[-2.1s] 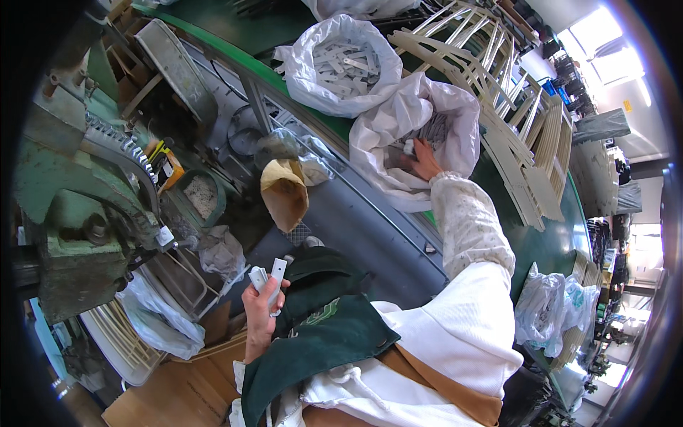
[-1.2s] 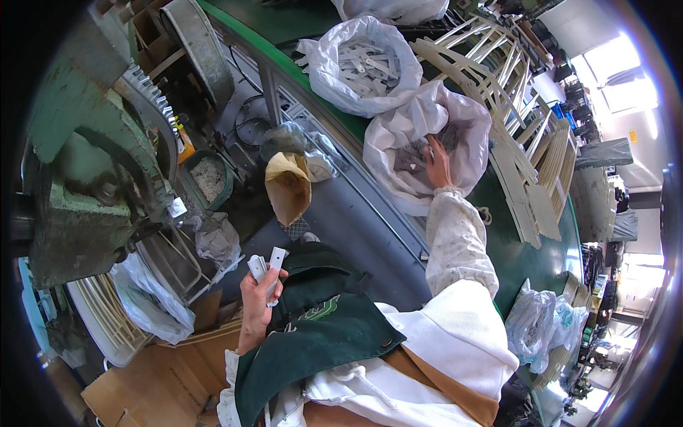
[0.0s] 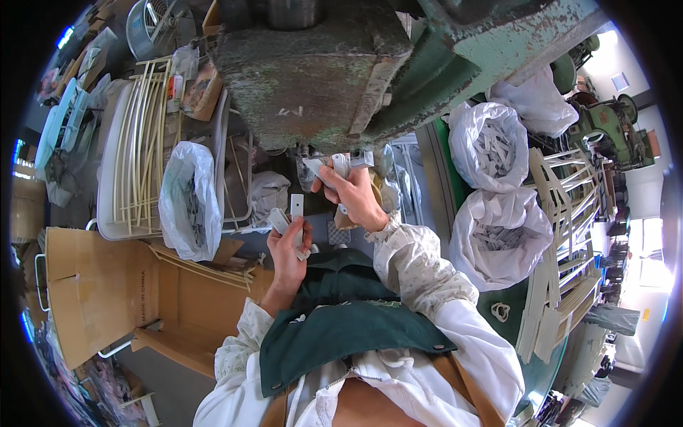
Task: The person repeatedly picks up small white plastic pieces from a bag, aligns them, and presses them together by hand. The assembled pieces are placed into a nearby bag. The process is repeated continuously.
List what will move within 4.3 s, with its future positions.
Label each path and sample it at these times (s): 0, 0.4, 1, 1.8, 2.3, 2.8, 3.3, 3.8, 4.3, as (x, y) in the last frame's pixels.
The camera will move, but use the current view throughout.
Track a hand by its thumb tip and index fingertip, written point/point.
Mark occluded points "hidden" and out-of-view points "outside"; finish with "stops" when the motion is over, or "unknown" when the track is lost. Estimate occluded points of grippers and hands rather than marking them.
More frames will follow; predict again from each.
bunch of white plastic strips: (286, 224) (286, 214) (283, 207) (278, 220) (275, 210) (276, 209) (267, 187) (275, 181) (272, 179)
left hand: (298, 218)/(297, 221) (297, 206)/(296, 207) (292, 198)/(292, 198) (284, 210)/(286, 204) (282, 204)/(283, 197) (283, 203)/(286, 196) (284, 186)/(289, 181) (293, 182)/(294, 191) (292, 179)/(293, 185)
right hand: (322, 168)/(325, 174) (320, 168)/(321, 175) (319, 165)/(330, 174) (330, 148)/(329, 139) (333, 154)/(334, 139) (315, 163)/(319, 166) (336, 139)/(336, 133) (324, 187)/(326, 197) (324, 184)/(325, 196)

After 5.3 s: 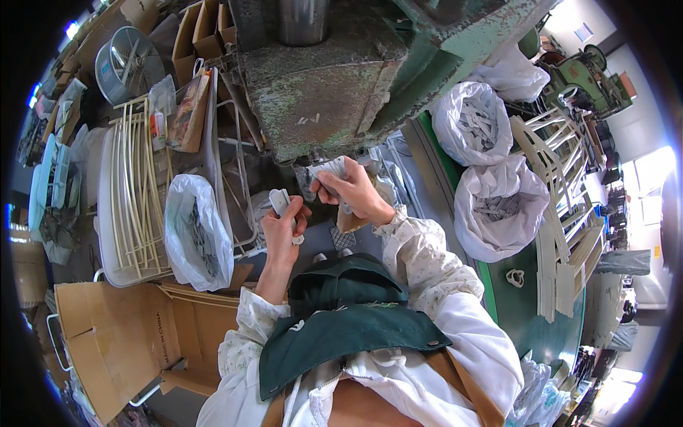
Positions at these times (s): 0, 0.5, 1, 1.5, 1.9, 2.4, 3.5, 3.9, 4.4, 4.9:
bunch of white plastic strips: (282, 206) (291, 205) (296, 214) (289, 218) (287, 215) (286, 212) (283, 206) (286, 216) (288, 222) (296, 255)
handful of white plastic strips: (331, 170) (335, 177) hidden hidden hidden hidden hidden (346, 178) (355, 178) (425, 154)
left hand: (298, 198)/(300, 200) (290, 194)/(296, 184) (293, 203)/(309, 200) (286, 200)/(299, 206) (285, 201)/(295, 197) (292, 203)/(297, 210) (297, 198)/(300, 205) (298, 201)/(302, 208) (299, 201)/(306, 209) (297, 243)/(307, 231)
right hand: (320, 176)/(322, 181) (323, 174)/(320, 186) (317, 156)/(320, 150) (314, 154)/(315, 146) (314, 151)/(314, 143) (320, 171)/(322, 167) (314, 161)/(331, 172) (329, 191)/(333, 197) (337, 186)/(337, 192) (418, 146)/(417, 140)

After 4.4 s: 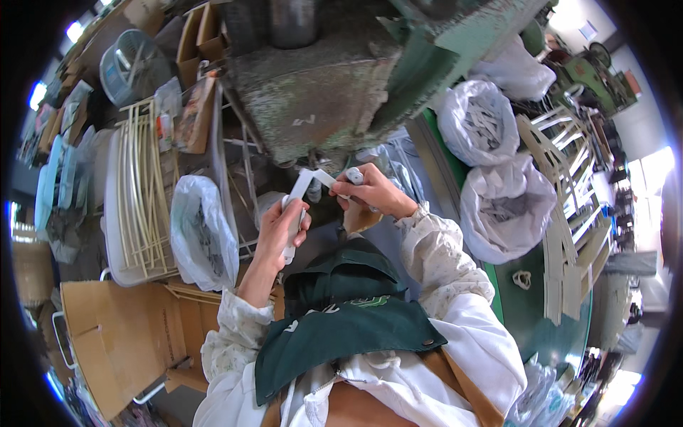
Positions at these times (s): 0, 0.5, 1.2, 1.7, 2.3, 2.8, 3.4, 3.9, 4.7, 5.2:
bunch of white plastic strips: (288, 222) (298, 255) (293, 224) (300, 220) (321, 239) (296, 242) (278, 235) (273, 218) (277, 191) (277, 192)
handful of white plastic strips: (354, 176) (427, 150) (333, 169) (332, 170) (368, 203) (368, 188) hidden hidden (341, 178) (341, 177)
left hand: (299, 201)/(306, 208) (299, 243)/(309, 230) (292, 217)/(303, 205) (297, 212)/(309, 201) (316, 222)/(332, 224) (295, 231)/(301, 229) (291, 221)/(293, 224) (289, 204)/(291, 205) (298, 183)/(298, 185) (299, 182)/(298, 186)
right hand: (337, 185)/(337, 191) (420, 142)/(419, 136) (312, 170)/(313, 181) (311, 170)/(310, 176) (341, 219)/(343, 211) (345, 195)/(345, 188) (323, 153)/(323, 150) (317, 172)/(312, 175) (322, 189)/(332, 200) (323, 187)/(333, 197)

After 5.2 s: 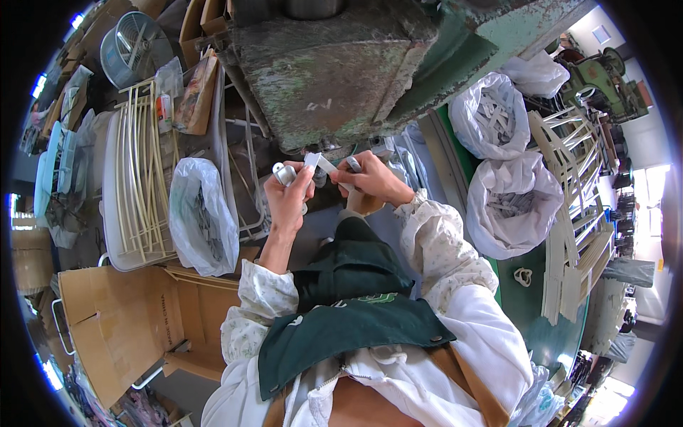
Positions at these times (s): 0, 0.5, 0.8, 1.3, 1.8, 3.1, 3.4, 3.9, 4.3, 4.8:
bunch of white plastic strips: (285, 176) (285, 171) (277, 192) (294, 219) (301, 221) (304, 222) (295, 224) (295, 211) (296, 190) (284, 199)
handful of white plastic strips: (353, 164) (352, 162) (355, 170) (423, 148) (346, 162) hidden hidden hidden (353, 165) (353, 171)
left hand: (309, 168)/(308, 171) (311, 166)/(312, 168) (303, 179)/(306, 180) (292, 200)/(307, 193) (295, 203)/(310, 200) (299, 199)/(308, 192) (291, 200)/(303, 198) (295, 187)/(304, 186) (311, 169)/(316, 172) (306, 179)/(308, 186)
right hand: (333, 174)/(344, 185) (333, 172)/(342, 184) (336, 180)/(339, 188) (412, 140)/(406, 147) (334, 163)/(334, 166) (323, 134)/(325, 130) (327, 140)/(327, 130) (323, 156)/(322, 145) (336, 179)/(345, 188) (335, 179)/(335, 191)

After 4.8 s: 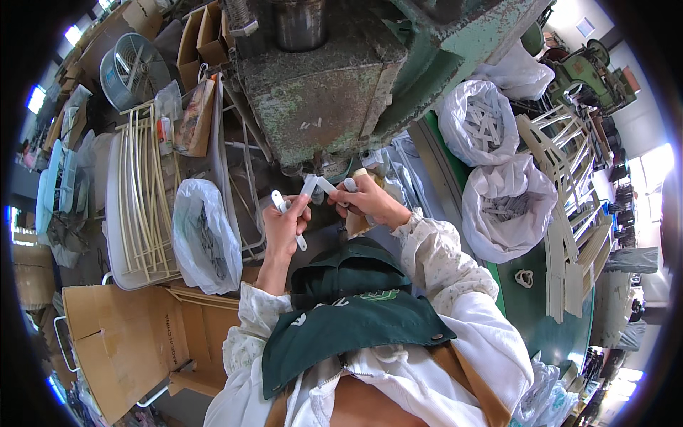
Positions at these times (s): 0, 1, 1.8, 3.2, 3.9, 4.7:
bunch of white plastic strips: (285, 213) (303, 230) (300, 226) (281, 193) (276, 200) hidden
handful of white plastic strips: (350, 185) (337, 174) hidden hidden (352, 180) (463, 148)
left hand: (305, 194)/(308, 200) (308, 227)/(314, 207) (301, 213)/(315, 203) (308, 183)/(313, 187) (301, 192)/(307, 198) (292, 211)/(305, 200)
right hand: (333, 193)/(334, 204) (327, 176)/(325, 176) (328, 159)/(329, 150) (325, 159)/(322, 151) (334, 190)/(336, 202) (451, 140)/(452, 131)

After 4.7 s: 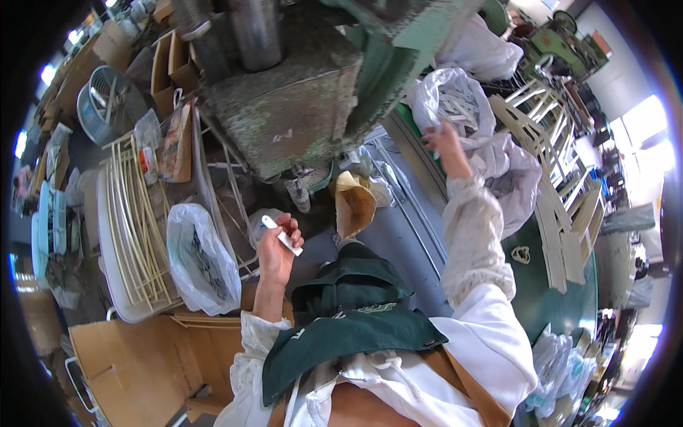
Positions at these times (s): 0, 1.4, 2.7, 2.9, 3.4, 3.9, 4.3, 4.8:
handful of white plastic strips: (435, 139) hidden hidden hidden (331, 191) (334, 190) (417, 140) (314, 204)
white rounded plastic strip: hidden (313, 196) (313, 196) (313, 196) (309, 198) (309, 197) (391, 122) hidden
white flat plastic bracket: (282, 235) (276, 222) (289, 197) (287, 198) (285, 208) (285, 205) (375, 116) hidden
left hand: (278, 227)/(289, 215) (272, 228)/(277, 226) (286, 200)/(290, 203) (288, 199)/(290, 204) (286, 215)/(295, 219) (281, 212)/(290, 225) (277, 223)/(294, 215) (319, 219)/(326, 222)
right hand: (422, 133)/(422, 123) (302, 170)/(302, 159) (304, 174)/(305, 176) (302, 173)/(308, 172) (315, 200)/(316, 201) (315, 200)/(320, 208) (398, 138)/(394, 143) (316, 185)/(308, 186)

